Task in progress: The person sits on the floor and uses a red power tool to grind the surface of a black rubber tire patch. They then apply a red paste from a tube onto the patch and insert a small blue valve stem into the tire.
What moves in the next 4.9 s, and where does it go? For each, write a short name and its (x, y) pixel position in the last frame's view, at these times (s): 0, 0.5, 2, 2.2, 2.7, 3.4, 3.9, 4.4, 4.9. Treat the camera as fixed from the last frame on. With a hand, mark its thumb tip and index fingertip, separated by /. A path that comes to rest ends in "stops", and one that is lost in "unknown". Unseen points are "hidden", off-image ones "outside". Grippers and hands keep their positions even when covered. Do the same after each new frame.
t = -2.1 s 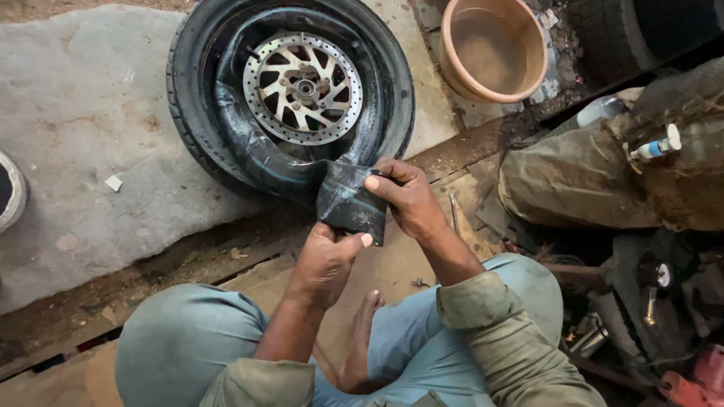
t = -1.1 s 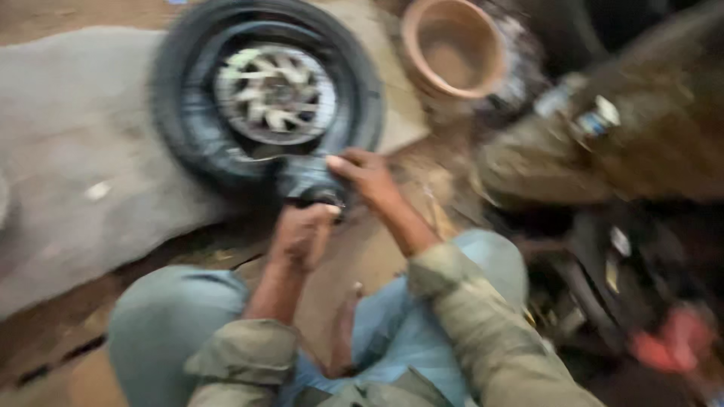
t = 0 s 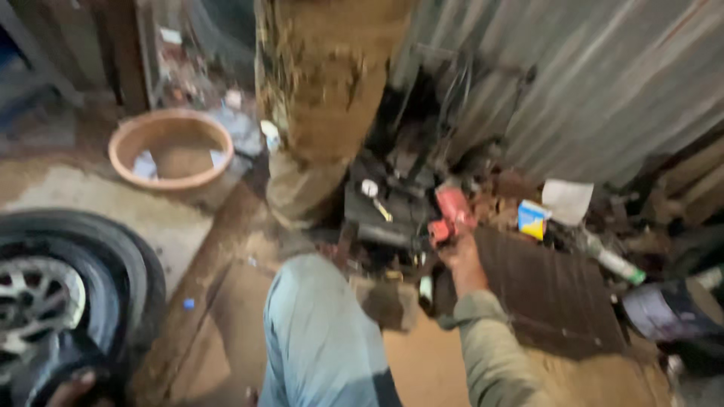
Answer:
black rubber inner tube: (59, 362) hidden outside outside outside outside outside stops
red power drill with grinding stone: (454, 214) (478, 223) (213, 358) (210, 364) (202, 365) (208, 365) stops
right hand: (464, 207)/(447, 211) (461, 236)/(459, 230) (255, 342)/(243, 388) (251, 348)/(239, 395) (245, 350)/(234, 395) (247, 352)/(238, 398) stops

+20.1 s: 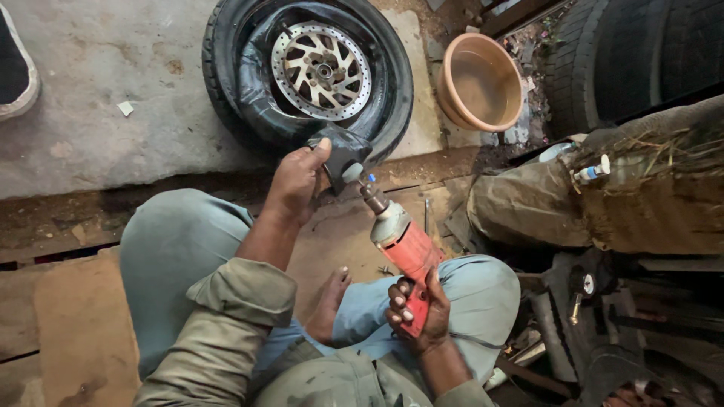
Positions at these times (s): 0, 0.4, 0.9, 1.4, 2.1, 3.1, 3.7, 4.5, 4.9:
red power drill with grinding stone: (408, 249) (411, 246) (411, 246) (402, 241) (408, 244) (403, 240) (412, 249) (408, 247) (427, 244)
right hand: (438, 271)/(406, 288) (438, 268)/(406, 285) (440, 268)/(407, 285) (432, 264)/(401, 282) (435, 265)/(404, 281) (434, 262)/(401, 281) (442, 271)/(409, 288) (438, 269)/(406, 286) (455, 268)/(421, 283)

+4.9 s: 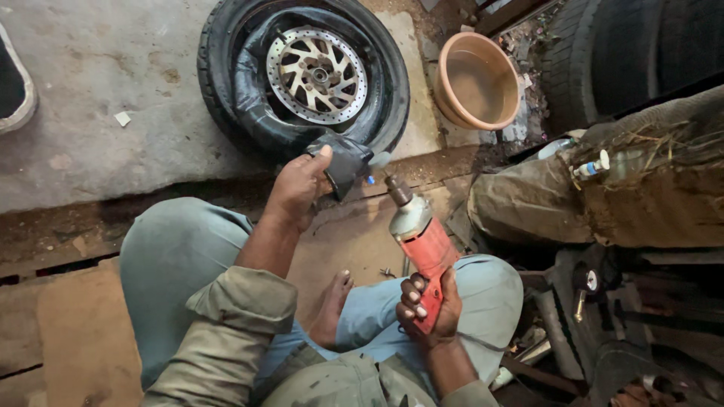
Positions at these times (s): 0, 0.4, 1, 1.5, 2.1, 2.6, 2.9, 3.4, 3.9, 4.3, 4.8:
red power drill with grinding stone: (425, 245) (413, 249) (411, 250) (413, 250) (407, 243) (407, 241) (411, 248) (402, 241) (403, 252) stops
left hand: (326, 149)/(338, 163) (331, 152)/(349, 161) (327, 149)/(346, 157) (328, 149)/(344, 156) (332, 153)/(346, 163) (333, 157)/(346, 162) (329, 152)/(341, 159) (330, 149)/(350, 156) (324, 147)/(333, 164) (318, 146)/(336, 158) (319, 146)/(331, 154)
right hand: (454, 269)/(421, 284) (442, 271)/(410, 287) (441, 273)/(408, 290) (442, 270)/(409, 287) (437, 266)/(405, 283) (434, 265)/(403, 280) (438, 267)/(407, 284) stops

